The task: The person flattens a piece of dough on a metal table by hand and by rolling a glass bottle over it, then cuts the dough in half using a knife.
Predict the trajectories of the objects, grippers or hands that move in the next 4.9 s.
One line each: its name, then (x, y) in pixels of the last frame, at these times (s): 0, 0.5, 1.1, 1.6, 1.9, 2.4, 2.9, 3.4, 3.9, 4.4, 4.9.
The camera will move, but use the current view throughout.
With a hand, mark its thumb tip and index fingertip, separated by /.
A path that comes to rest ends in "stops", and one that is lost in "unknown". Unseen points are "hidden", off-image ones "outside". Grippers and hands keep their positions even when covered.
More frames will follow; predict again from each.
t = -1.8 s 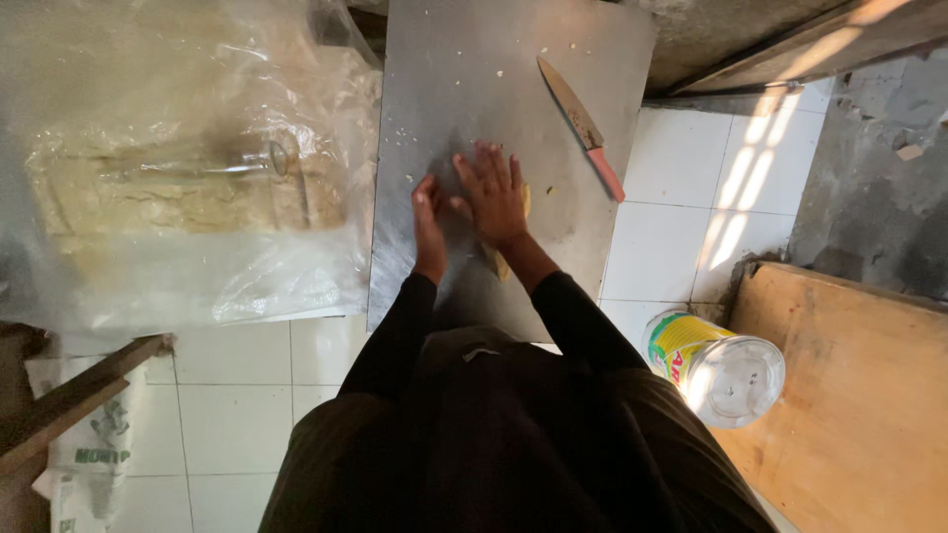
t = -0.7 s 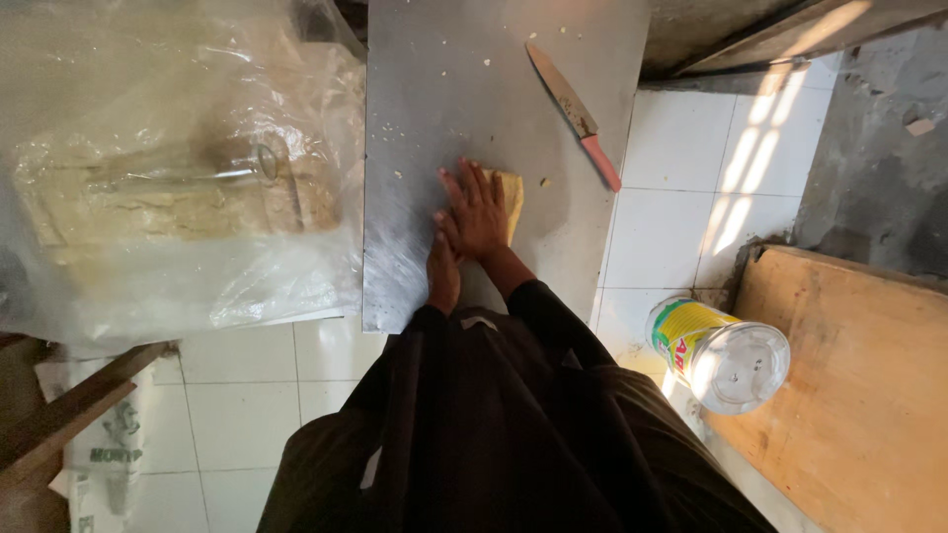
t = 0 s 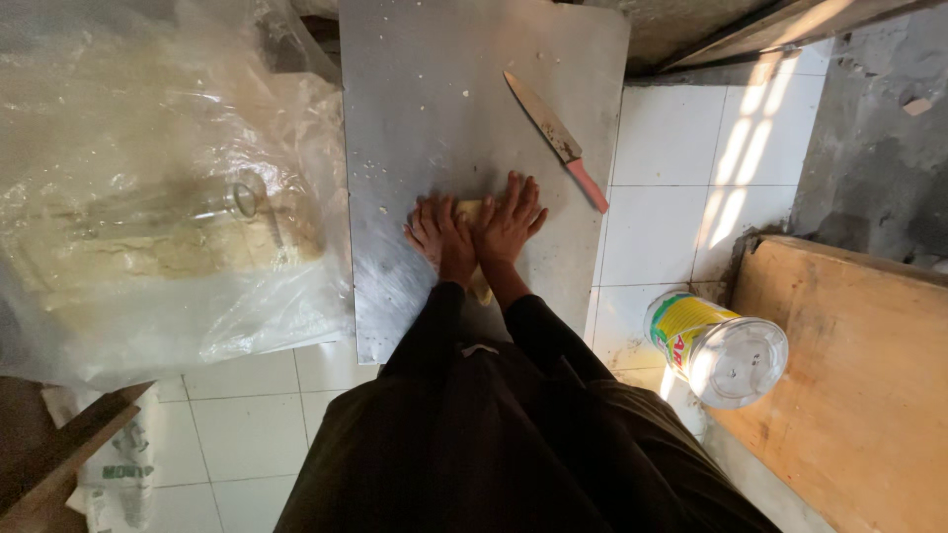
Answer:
left hand: (462, 214)/(448, 196) (459, 204)/(447, 187) (418, 230)/(434, 219) (418, 238)/(428, 220) (424, 245)/(426, 221) (430, 237)/(429, 221) (472, 234)/(451, 214) (466, 235)/(450, 213) (450, 208)/(435, 194) (447, 209)/(430, 193) (449, 175)/(436, 158)
right hand: (486, 198)/(514, 175) (480, 189)/(506, 159) (453, 291)/(457, 260) (431, 258)/(437, 222) (428, 249)/(435, 217) (491, 228)/(503, 204) (502, 227)/(520, 206) (501, 225)/(516, 205) (476, 210)/(492, 185) (474, 204)/(490, 175) (469, 180)/(477, 150)

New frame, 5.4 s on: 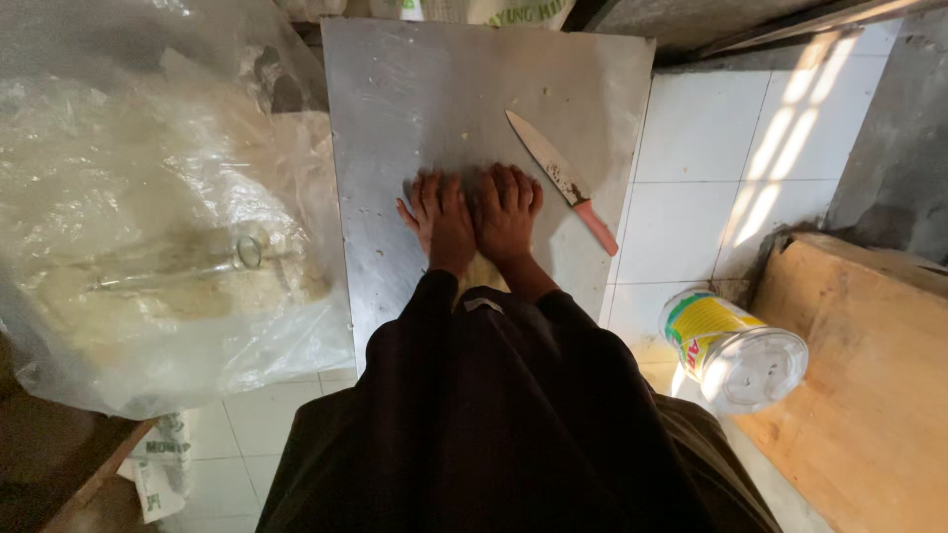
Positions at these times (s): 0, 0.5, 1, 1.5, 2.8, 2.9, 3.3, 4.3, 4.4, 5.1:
small piece of yellow dough: (478, 268) (486, 277) (489, 274) (486, 281) (488, 272) (489, 275) (493, 294) (486, 278) stops
left hand: (461, 191)/(453, 170) (438, 211)/(432, 190) (471, 212)/(461, 187) (473, 219)/(458, 193) (468, 245)/(461, 224) (472, 240)/(464, 220) (513, 227)/(500, 204) (379, 243)/(389, 217) (397, 265)/(400, 240) (489, 288)/(471, 263)
right hand: (472, 197)/(485, 170) (435, 237)/(431, 199) (434, 238)/(433, 199) (436, 233)/(432, 191) (439, 275)/(429, 234) (439, 279)/(433, 233) (456, 253)/(453, 209) (422, 277)/(430, 220) (423, 295)/(418, 247) (424, 325)/(408, 282)

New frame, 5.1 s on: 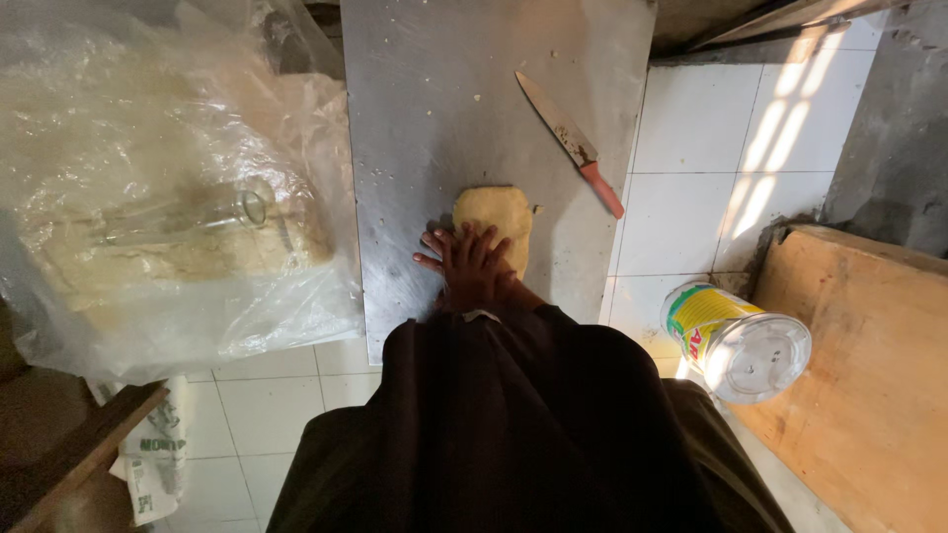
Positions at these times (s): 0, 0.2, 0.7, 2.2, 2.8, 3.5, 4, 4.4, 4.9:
small piece of yellow dough: (490, 241) (489, 241) (489, 239) (489, 240) (488, 221) (493, 248) (490, 237) (488, 231) (482, 236)
left hand: (499, 251)/(481, 227) (508, 265)/(500, 232) (435, 212)/(419, 196) (400, 209)/(401, 184) (441, 175)/(418, 154) (453, 168)/(439, 150) (467, 157)/(453, 138) (465, 152)/(450, 133) (533, 218)/(524, 183)
right hand: (435, 298)/(419, 253) (435, 284)/(419, 244) (550, 186)/(573, 167) (420, 209)/(420, 172) (417, 192)/(407, 152) (496, 158)/(512, 121) (468, 150)/(486, 112) (471, 139)/(490, 103) (559, 239)/(579, 224)

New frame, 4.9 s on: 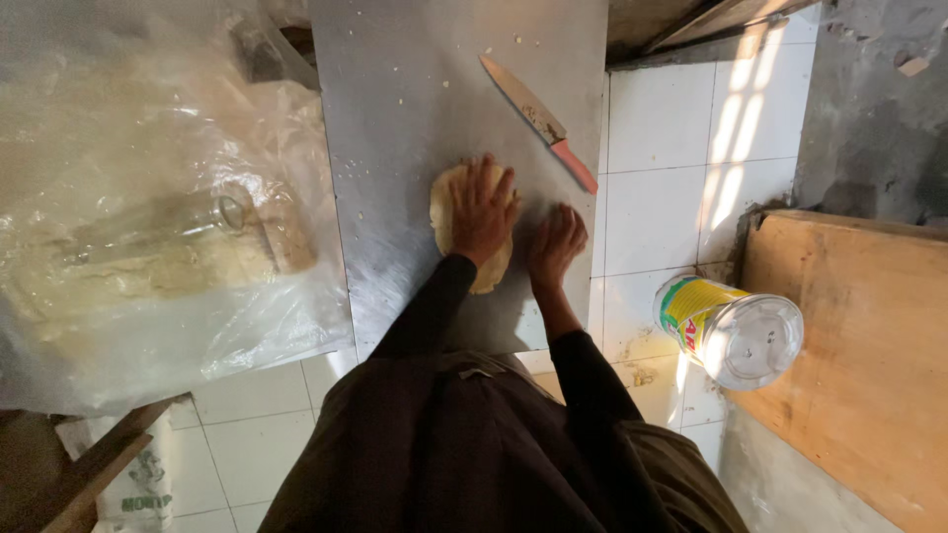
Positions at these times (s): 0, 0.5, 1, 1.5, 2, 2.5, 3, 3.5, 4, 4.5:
small piece of yellow dough: (470, 225) (462, 228) (469, 217) (468, 217) (470, 223) (463, 213) (471, 204) (468, 209) (476, 198) (477, 185)
left hand: (517, 203)/(506, 169) (527, 225)/(509, 179) (524, 209)/(514, 174) (502, 212)/(500, 178) (506, 196)/(505, 167) (530, 212)/(519, 168) (518, 195)/(515, 162) (474, 276)/(465, 255) (473, 265)/(465, 249) (469, 246)/(456, 243)
right hand: (546, 221)/(564, 205) (514, 252)/(534, 233) (516, 239)/(534, 219) (515, 240)/(535, 218) (517, 238)/(537, 218) (514, 236)/(534, 215) (515, 225)/(540, 202) (486, 285)/(493, 256) (502, 269)/(489, 249) (495, 261)/(479, 239)

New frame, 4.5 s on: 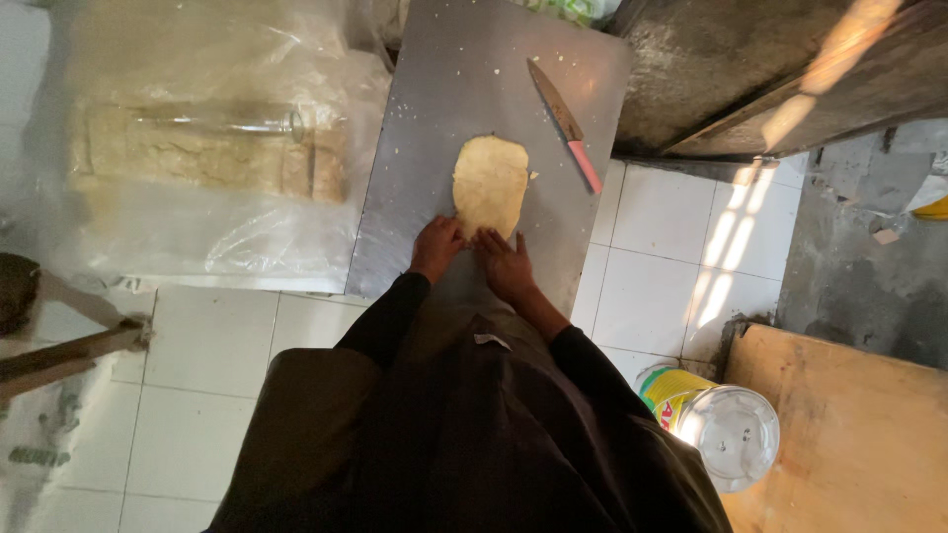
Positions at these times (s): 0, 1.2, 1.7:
right hand: (486, 260)/(477, 237) (481, 230)/(473, 202) (478, 234)/(477, 204)

